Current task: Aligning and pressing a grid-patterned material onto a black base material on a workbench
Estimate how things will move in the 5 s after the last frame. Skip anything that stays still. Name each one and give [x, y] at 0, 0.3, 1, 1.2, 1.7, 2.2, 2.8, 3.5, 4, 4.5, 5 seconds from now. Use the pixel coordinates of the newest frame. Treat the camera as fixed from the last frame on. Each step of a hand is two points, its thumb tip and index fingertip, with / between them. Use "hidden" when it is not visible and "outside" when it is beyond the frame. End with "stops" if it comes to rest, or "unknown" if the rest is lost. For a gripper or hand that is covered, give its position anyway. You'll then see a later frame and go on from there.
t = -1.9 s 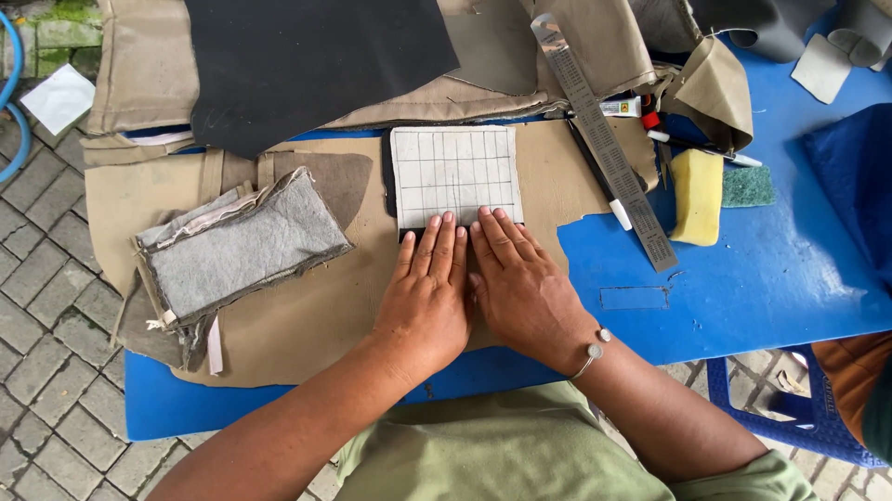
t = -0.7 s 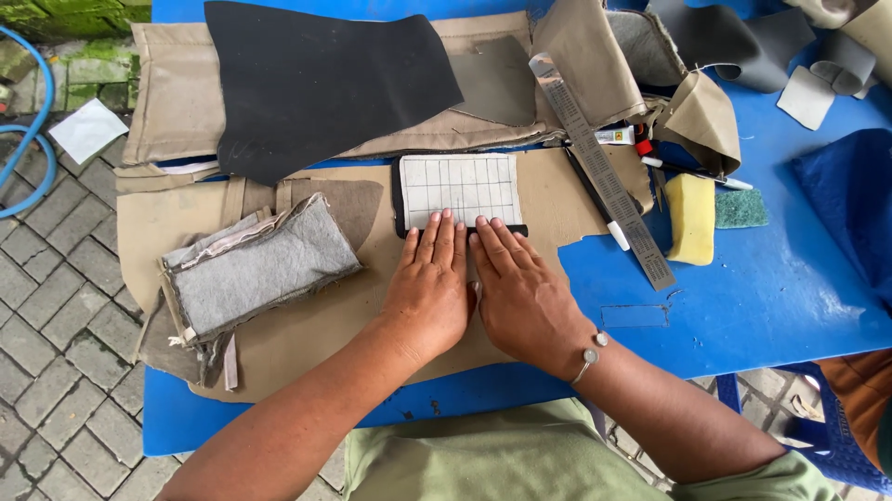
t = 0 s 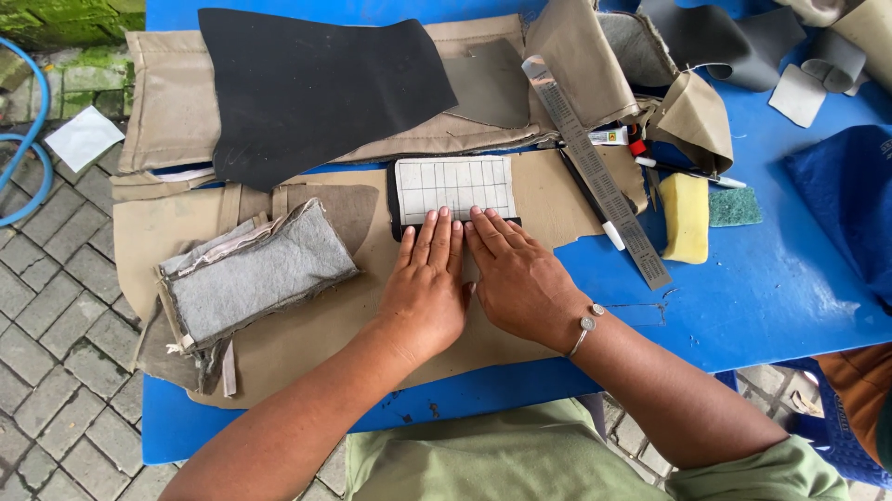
white grid-lined sheet with black backing: [454, 196] [454, 192] [455, 187] [456, 182] [455, 180] [457, 175] [457, 176] [458, 177] [457, 186] [461, 196] [455, 205]
left hand: [465, 289]/[457, 227] [465, 275]/[454, 216] [458, 269]/[459, 207] [461, 257]/[456, 196] [461, 263]/[457, 196] [465, 239]/[457, 183] [455, 228]/[453, 174] [457, 224]/[453, 170] [462, 258]/[456, 202] [465, 261]/[456, 194] [474, 303]/[460, 237]
right hand: [480, 281]/[468, 228] [481, 264]/[471, 215] [480, 253]/[470, 203] [478, 242]/[471, 192] [473, 232]/[468, 187] [474, 221]/[472, 173] [463, 208]/[469, 154] [472, 228]/[469, 173] [472, 238]/[470, 196] [472, 278]/[468, 220] [481, 276]/[476, 224]

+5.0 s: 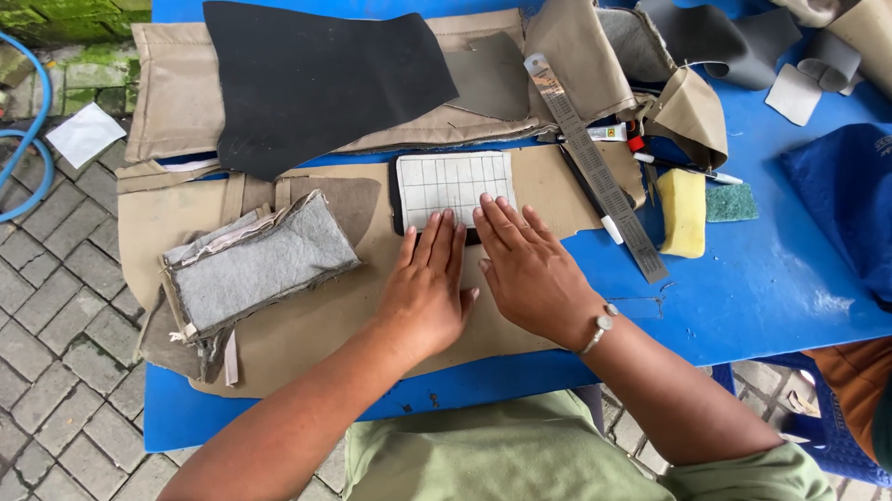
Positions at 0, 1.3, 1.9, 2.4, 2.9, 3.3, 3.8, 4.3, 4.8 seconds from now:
white grid-lined sheet with black backing: [456, 198] [462, 225] [463, 233] [465, 239] [465, 244] [465, 246] [465, 243] stops
left hand: [474, 294]/[461, 229] [478, 353]/[478, 289] [482, 369]/[481, 308] [483, 396]/[480, 329] [480, 407]/[479, 341] [489, 410]/[488, 346] [480, 406]/[488, 347] [489, 403]/[480, 335] [491, 398]/[480, 322]
right hand: [481, 267]/[477, 216] [483, 337]/[475, 287] [496, 375]/[484, 317] [494, 393]/[480, 333] [490, 400]/[483, 340] [486, 387]/[482, 327] [482, 377]/[482, 319] [489, 386]/[484, 333] [487, 373]/[482, 316]

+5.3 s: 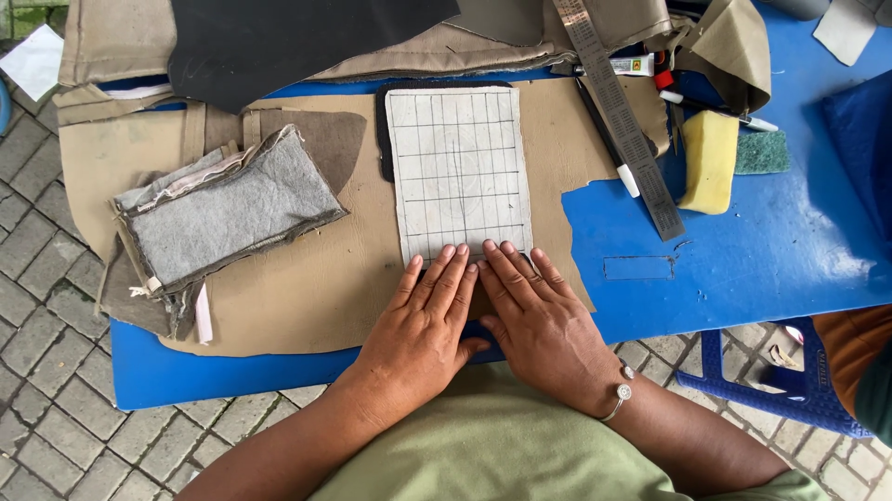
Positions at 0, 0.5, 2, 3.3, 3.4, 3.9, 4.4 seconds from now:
white grid-lined sheet with black backing: [459, 182] [457, 181] [463, 188] [477, 188] [479, 187] [479, 190] [469, 191]
left hand: [483, 346]/[474, 268] [451, 287]/[456, 277] [452, 301]/[453, 292] [452, 271]/[447, 169] [451, 272]/[449, 169] [458, 279]/[452, 146] [443, 276]/[448, 127]
right hand: [482, 317]/[479, 262] [507, 285]/[489, 268] [468, 320]/[459, 310] [462, 328]/[440, 296] [461, 330]/[438, 298] [450, 339]/[434, 301] [427, 274]/[419, 223]

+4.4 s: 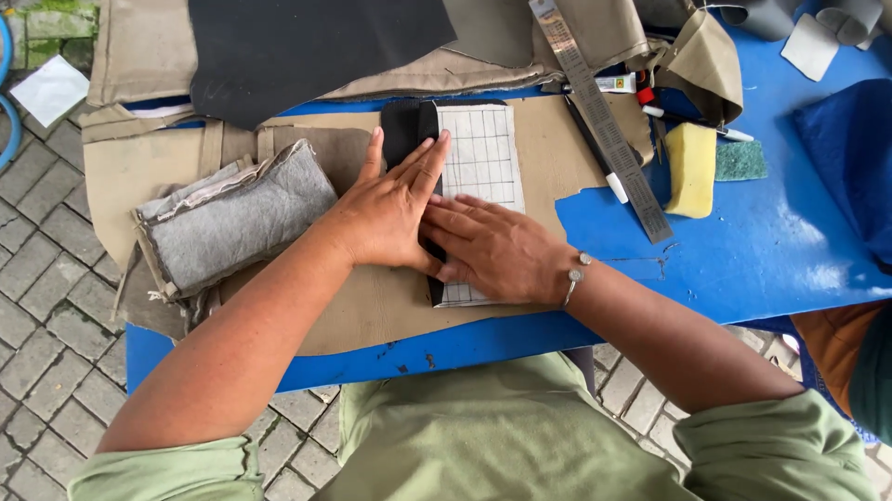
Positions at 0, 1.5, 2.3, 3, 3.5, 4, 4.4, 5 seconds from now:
left hand: [447, 278]/[451, 138] [441, 196]/[411, 157] [434, 189]/[424, 136] [421, 189]/[406, 134] [426, 191]/[410, 130] [432, 182]/[421, 142] [435, 188]/[414, 136] [446, 167]/[409, 121]
right hand: [432, 274]/[424, 228] [442, 344]/[414, 286] [447, 345]/[417, 289] [449, 343]/[421, 296] [447, 350]/[419, 297] [441, 359]/[416, 299] [444, 359]/[417, 297] [442, 369]/[415, 308]

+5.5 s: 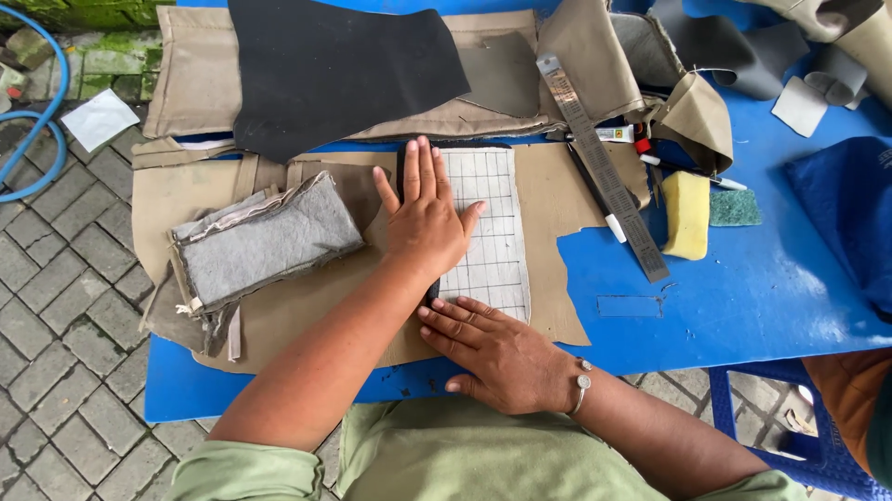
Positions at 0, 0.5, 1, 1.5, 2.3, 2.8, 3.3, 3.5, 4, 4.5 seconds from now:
left hand: [483, 201]/[434, 150] [498, 223]/[497, 171] [497, 221]/[505, 167] [498, 220]/[515, 173] [509, 223]/[507, 181] [509, 223]/[520, 177] [498, 224]/[509, 182] [500, 219]/[510, 179] [509, 234]/[508, 179] [502, 237]/[503, 182]
right hand: [444, 386]/[422, 330] [511, 268]/[533, 234] [501, 257]/[533, 216] [496, 252]/[511, 216] [503, 281]/[515, 242] [493, 278]/[508, 240] [506, 303]/[506, 266] [503, 319]/[504, 275] [490, 348]/[490, 308] [514, 251]/[516, 238]

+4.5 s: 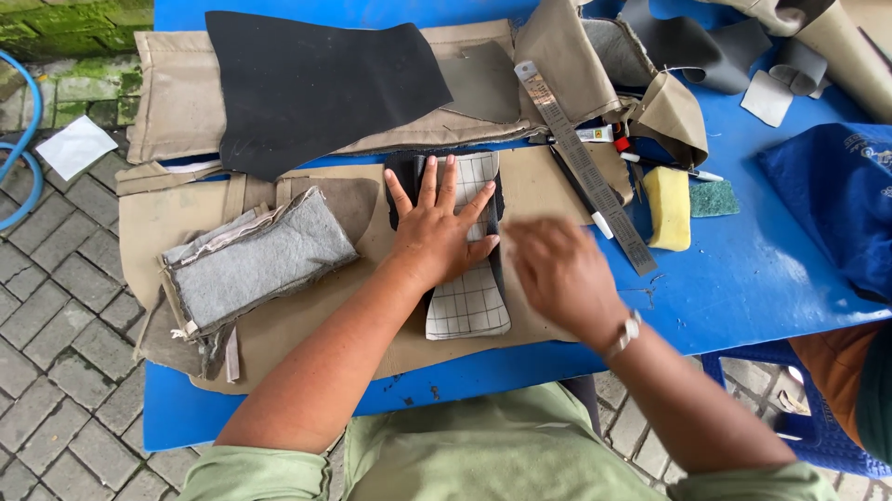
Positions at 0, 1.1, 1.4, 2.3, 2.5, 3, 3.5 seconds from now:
left hand: [493, 240]/[490, 186] [497, 241]/[488, 186] [498, 241]/[490, 184] [497, 239]/[489, 169] [448, 239]/[470, 212] [424, 316]/[409, 272] [438, 319]/[442, 295]
right hand: [506, 253]/[507, 240] [500, 222]/[508, 152] [496, 290]/[499, 233] [498, 328]/[491, 311] [488, 342]/[489, 310] stops

